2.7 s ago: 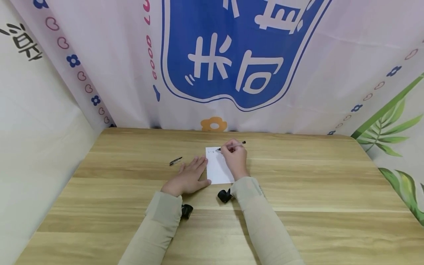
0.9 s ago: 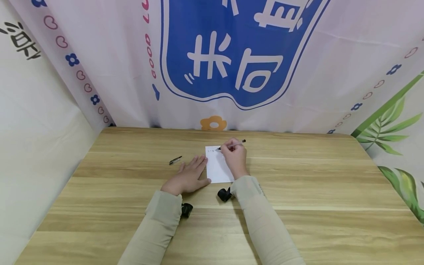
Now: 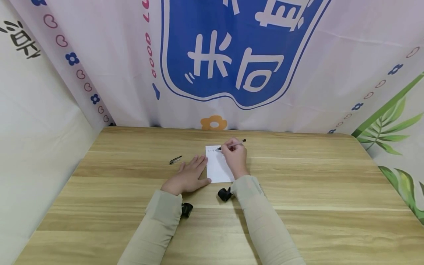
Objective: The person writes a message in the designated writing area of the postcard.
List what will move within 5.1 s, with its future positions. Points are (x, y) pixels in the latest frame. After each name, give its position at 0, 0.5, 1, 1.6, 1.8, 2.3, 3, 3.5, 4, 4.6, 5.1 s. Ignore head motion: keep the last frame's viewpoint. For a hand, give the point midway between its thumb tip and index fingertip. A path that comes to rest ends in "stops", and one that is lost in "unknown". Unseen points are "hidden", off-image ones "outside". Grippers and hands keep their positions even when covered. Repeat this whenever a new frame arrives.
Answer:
clear pen with black grip: (231, 145) (231, 145) (231, 145) (231, 145) (232, 146) (232, 146) (234, 145) (243, 143) (252, 146) (254, 150) (254, 151)
right hand: (218, 146) (218, 147) (218, 146) (218, 147) (218, 147) (218, 147) (221, 146) (229, 142) (238, 145) (240, 150) (240, 150)

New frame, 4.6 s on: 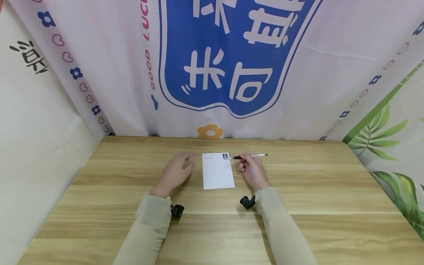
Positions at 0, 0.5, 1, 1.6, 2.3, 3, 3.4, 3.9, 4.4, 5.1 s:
clear pen with black grip: (248, 156) (248, 157) (247, 157) (247, 156) (246, 156) (242, 157) (240, 158) (236, 160) stops
pen cap with black clip: (173, 167) (173, 167) (172, 168) (172, 166) (180, 165) (192, 165) (202, 168) (205, 167) (211, 166) (214, 167)
left hand: (189, 158) (170, 155) (166, 162) (168, 167) (175, 165) (187, 167) (197, 170) (200, 170) (204, 169) (207, 168)
right hand: (235, 156) (234, 156) (234, 156) (234, 156) (233, 155) (229, 157) (228, 158) (226, 160) stops

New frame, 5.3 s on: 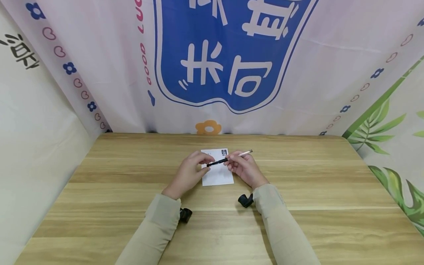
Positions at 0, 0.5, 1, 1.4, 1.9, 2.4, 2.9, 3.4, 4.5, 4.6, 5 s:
clear pen with black grip: (232, 158) (233, 157) (233, 158) (234, 158) (232, 158) (231, 158) (227, 163) (223, 168) (223, 166) (224, 165) (234, 162)
pen cap with black clip: (213, 163) (214, 162) (215, 161) (215, 162) (214, 161) (211, 157) (207, 154) (206, 154) (210, 150) (212, 149) (222, 146)
left hand: (206, 165) (206, 163) (206, 164) (206, 166) (204, 164) (200, 156) (197, 151) (196, 149) (192, 152) (191, 152) (187, 153)
right hand: (223, 156) (224, 156) (225, 157) (223, 157) (221, 157) (220, 157) (217, 158) (214, 163) (215, 162) (216, 162) (224, 158)

